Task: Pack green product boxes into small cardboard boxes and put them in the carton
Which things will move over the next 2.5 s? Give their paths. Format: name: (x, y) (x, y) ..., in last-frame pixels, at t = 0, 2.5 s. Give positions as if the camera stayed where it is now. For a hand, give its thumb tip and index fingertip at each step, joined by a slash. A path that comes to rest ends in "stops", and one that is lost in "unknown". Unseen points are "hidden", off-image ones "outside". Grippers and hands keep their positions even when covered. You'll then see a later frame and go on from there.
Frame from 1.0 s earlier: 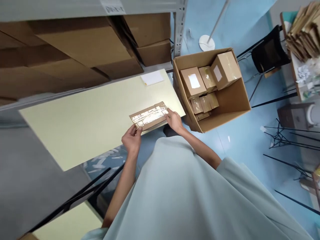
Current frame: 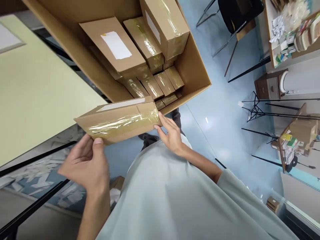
small taped cardboard box with white label: (119, 121) (176, 88)
right hand: (154, 126)/(154, 109) (179, 92)/(174, 87)

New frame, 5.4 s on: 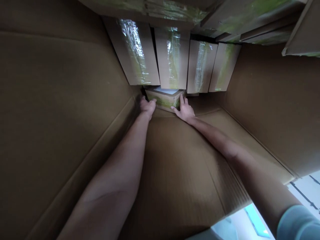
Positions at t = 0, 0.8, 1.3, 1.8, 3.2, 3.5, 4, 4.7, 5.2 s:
small taped cardboard box with white label: (165, 97) (160, 99) (163, 111) (163, 111) hidden hidden hidden hidden hidden
right hand: (173, 107)/(180, 95) (169, 114)/(174, 112) (211, 178)/(202, 154) unknown

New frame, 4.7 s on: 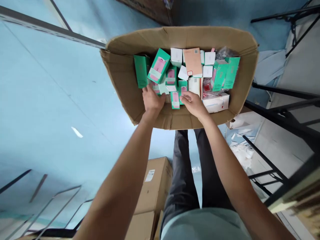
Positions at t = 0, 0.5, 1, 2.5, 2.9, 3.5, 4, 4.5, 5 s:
green product box with pink picture: (159, 66) (160, 67) (166, 123) outside outside outside outside outside outside
left hand: (165, 94)/(155, 84) (163, 79)/(153, 77) (172, 142)/(165, 129) outside outside outside outside outside outside
right hand: (176, 97)/(176, 94) (171, 100)/(171, 100) (180, 109)/(182, 100) outside outside outside outside outside outside

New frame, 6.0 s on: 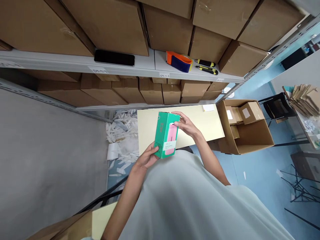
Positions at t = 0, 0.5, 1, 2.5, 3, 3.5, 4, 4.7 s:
green product box with pink picture: (166, 135) (166, 132) (165, 134) (162, 131) (160, 127) (155, 141) (168, 128) (168, 128)
left hand: (159, 146)/(165, 139) (164, 144)/(159, 133) (156, 145)/(162, 137) (154, 141)/(158, 138) (156, 132)/(159, 133) unknown
right hand: (174, 123)/(171, 113) (167, 123)/(171, 114) (170, 122)/(168, 114) (169, 118)/(168, 111) (162, 128)/(163, 120) (157, 151)/(155, 146) (177, 116)/(177, 123) (179, 119)/(182, 124)

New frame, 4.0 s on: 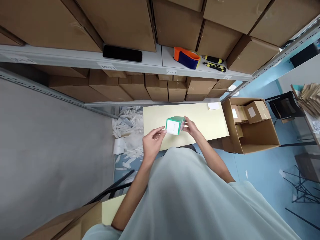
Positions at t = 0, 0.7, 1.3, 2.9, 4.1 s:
green product box with pink picture: (174, 125) (175, 126) (171, 119) (156, 113) (152, 120)
left hand: (166, 131)/(163, 127) (166, 132)/(162, 122) (168, 133)/(160, 128) (155, 120)/(152, 119) (135, 158)/(133, 161)
right hand: (182, 114)/(182, 121) (185, 117)/(187, 122) (177, 109)/(181, 106) (152, 106)/(155, 105) (152, 139)/(152, 136)

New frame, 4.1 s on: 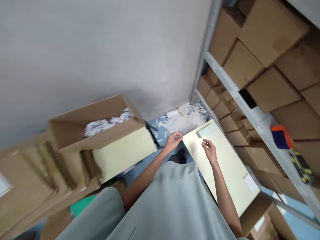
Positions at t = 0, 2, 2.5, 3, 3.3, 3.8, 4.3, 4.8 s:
foldable cardboard box with white label: (13, 183) outside (29, 175) (195, 175) (226, 188) (238, 173) (239, 169) (241, 169)
left hand: (183, 137)/(181, 137) outside (71, 185)/(63, 183) (170, 158)/(168, 152) (212, 160)/(207, 151) (223, 152)/(222, 149) (221, 161)/(222, 152) (222, 162)/(226, 157)
right hand: (202, 143)/(202, 141) outside (66, 220)/(90, 199) (226, 195)/(225, 187) (244, 198)/(241, 192) (239, 189)/(238, 186) (238, 183)/(236, 184) (235, 177)/(236, 174)

